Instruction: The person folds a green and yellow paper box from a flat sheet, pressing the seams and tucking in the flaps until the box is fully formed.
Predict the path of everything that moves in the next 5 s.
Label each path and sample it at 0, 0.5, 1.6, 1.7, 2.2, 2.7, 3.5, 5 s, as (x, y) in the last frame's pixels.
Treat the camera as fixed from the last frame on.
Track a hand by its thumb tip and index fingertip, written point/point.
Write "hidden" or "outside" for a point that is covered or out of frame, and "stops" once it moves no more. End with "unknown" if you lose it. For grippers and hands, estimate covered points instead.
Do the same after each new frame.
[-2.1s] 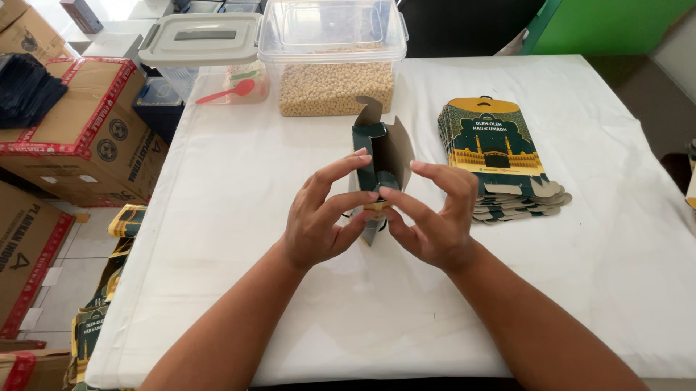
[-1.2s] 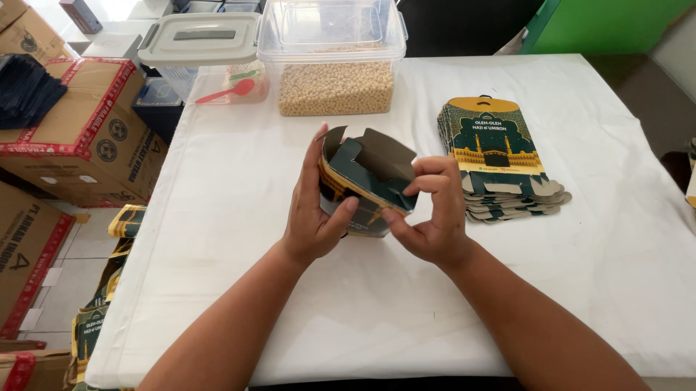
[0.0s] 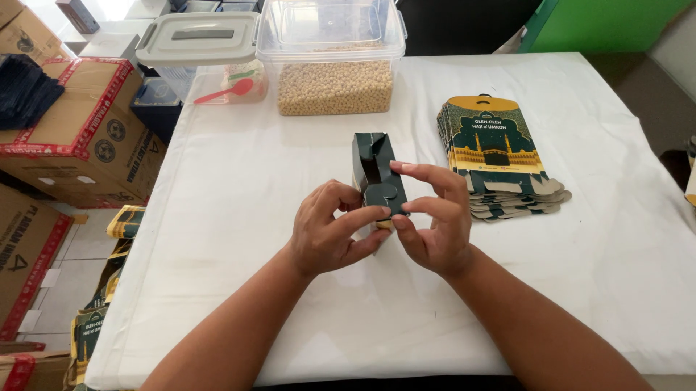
left hand: (386, 230)/(389, 209) (381, 222)/(379, 208) (365, 186)/(351, 166) (367, 189)/(362, 174) (370, 194)/(379, 174) (378, 197)/(376, 173) (364, 190)/(360, 175) (370, 202)/(369, 179)
right hand: (396, 217)/(408, 205) (390, 217)/(389, 202) (413, 186)/(410, 167) (411, 185)/(404, 172) (380, 186)/(389, 190) (380, 190)/(394, 196) (392, 190)/(383, 166) (374, 203)/(374, 174)

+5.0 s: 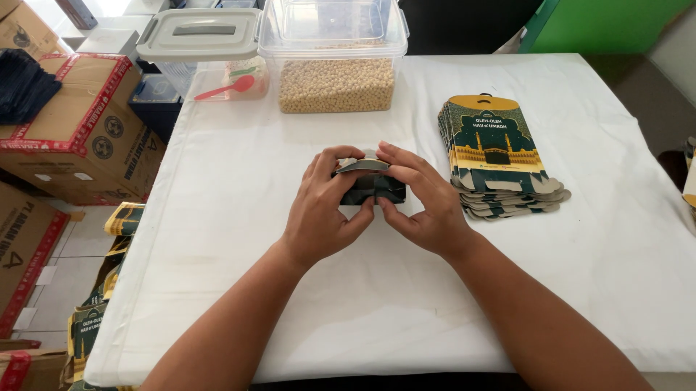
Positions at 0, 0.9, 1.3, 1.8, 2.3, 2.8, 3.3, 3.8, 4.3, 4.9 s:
green and yellow paper box: (370, 182) (367, 181) (368, 181) (369, 187) (368, 183) (369, 182) (366, 182) (365, 183) (371, 168) (370, 182)
left hand: (371, 199)/(371, 176) (381, 195)/(377, 178) (381, 192)/(376, 181) (382, 197)/(376, 189) (377, 204)/(371, 194) (377, 203)/(374, 194) (373, 205)/(363, 199) (372, 196)/(356, 199) (360, 186)/(340, 156) (354, 201)/(331, 127)
right hand: (376, 199)/(376, 171) (384, 190)/(385, 174) (384, 192)/(384, 178) (385, 191)/(385, 182) (380, 192)/(378, 182) (379, 190)/(380, 187) (367, 217)/(370, 184) (376, 206)/(370, 178) (396, 182)/(406, 150) (370, 226)/(388, 176)

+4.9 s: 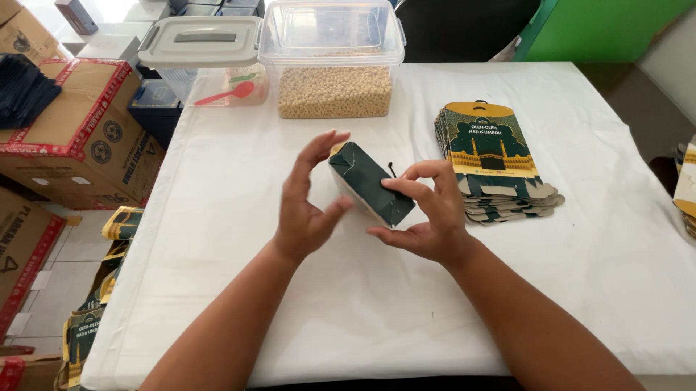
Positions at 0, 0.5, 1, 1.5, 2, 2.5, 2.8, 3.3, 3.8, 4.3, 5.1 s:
green and yellow paper box: (370, 185) (366, 187) (377, 199) (376, 194) (377, 191) (376, 182) (374, 177) (378, 195) (379, 196) (381, 196) (370, 136)
left hand: (354, 203)/(332, 131) (396, 233)/(332, 130) (386, 238)/(371, 160) (380, 228)/(379, 164) (386, 227)/(376, 178) (395, 232)/(371, 167) (365, 209)/(331, 133) (384, 229)/(364, 177) (383, 230)/(360, 184) (385, 225)/(363, 181) (305, 151)/(291, 123)
right hand: (369, 228)/(387, 179) (399, 284)/(381, 190) (373, 219)/(389, 194) (384, 194)/(405, 184) (387, 197)/(402, 171) (361, 230)/(403, 152) (383, 203)/(407, 158) (379, 223)/(395, 173) (382, 221)/(398, 185) (387, 218)/(402, 182) (389, 187)/(427, 141)

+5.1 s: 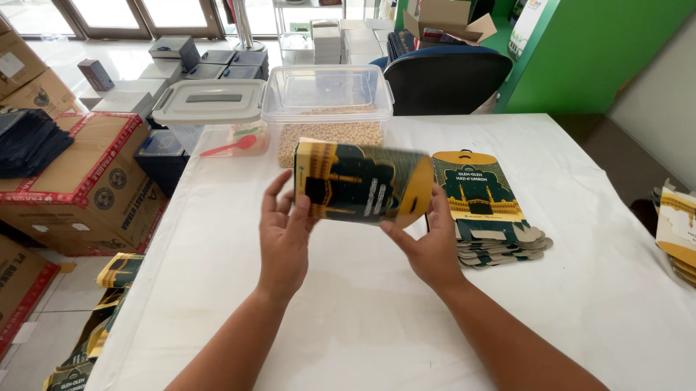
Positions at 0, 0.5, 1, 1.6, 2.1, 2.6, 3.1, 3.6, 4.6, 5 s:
green and yellow paper box: (362, 184) (360, 220) (340, 216) (357, 225) (364, 231) (363, 236) (361, 240) (366, 246) (359, 226) (353, 213)
left hand: (302, 198)/(290, 173) (375, 250)/(326, 179) (351, 238)/(332, 180) (380, 257)/(338, 183) (339, 223)/(344, 192) (341, 224)/(337, 192) (360, 232)/(344, 234) (343, 235)/(348, 202) (363, 255)/(355, 221) (351, 253)/(336, 204)
right hand: (381, 231)/(415, 187) (389, 221)/(389, 193) (413, 209)/(406, 196) (389, 251)/(425, 172) (398, 216)/(391, 199) (371, 241)/(388, 195) (362, 242)/(354, 216) (388, 230)/(396, 203) (367, 251)/(365, 217) (383, 221)/(372, 206)

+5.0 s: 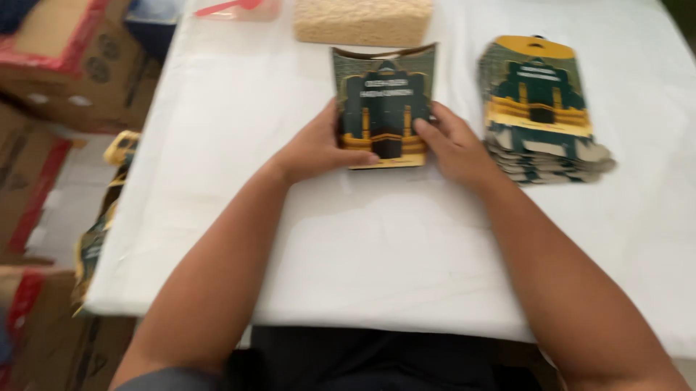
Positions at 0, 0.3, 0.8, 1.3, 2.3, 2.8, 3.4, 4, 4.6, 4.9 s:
green and yellow paper box: (384, 109) (296, 111) (59, 185) (115, 194) hidden hidden hidden hidden hidden hidden
green and yellow paper box: (539, 100) (539, 100) (539, 100) (539, 100) (539, 100) (540, 93) (422, 80) (381, 49) (424, 103) (413, 88)
left hand: (378, 157)/(365, 95) (288, 157)/(231, 86) (31, 212)/(7, 198) (122, 209)/(95, 192) (380, 140)/(375, 104) (377, 140)/(373, 105) (302, 53)/(375, 76) (350, 91)/(350, 59) (428, 191)/(390, 70) (413, 168)/(369, 54)
right hand: (419, 123)/(407, 103) (418, 127)/(402, 130) (405, 139)/(397, 135) (399, 151)/(392, 141) (441, 104)/(446, 110) (514, 100)/(542, 79) (457, 108)/(447, 88) (469, 94)/(513, 37) (429, 160)/(408, 103) (459, 165)/(419, 78)

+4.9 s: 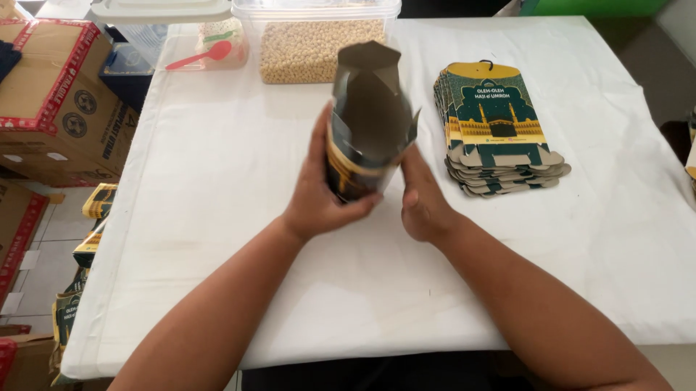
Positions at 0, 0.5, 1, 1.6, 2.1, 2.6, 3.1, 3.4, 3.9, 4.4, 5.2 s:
green and yellow paper box: (368, 130) (371, 163) (380, 165) (362, 163) (371, 161) (375, 160) (377, 160) (376, 159) (374, 161) (374, 163) (376, 149)
left hand: (381, 200)/(326, 102) (365, 200)/(305, 146) (351, 192)/(370, 162) (319, 144)/(341, 126) (363, 229)/(385, 177) (368, 212)/(382, 171) (380, 211)/(360, 164) (378, 211)/(379, 184) (373, 218)/(363, 174) (374, 207)/(376, 177) (357, 174)/(346, 128)
right hand: (418, 196)/(375, 118) (397, 171)/(402, 147) (395, 179)/(376, 167) (414, 174)/(397, 152) (405, 216)/(414, 191) (395, 208)/(404, 171) (390, 204)/(389, 167) (389, 203)/(386, 176) (385, 203)/(392, 192) (385, 200)/(386, 184) (417, 143)/(415, 123)

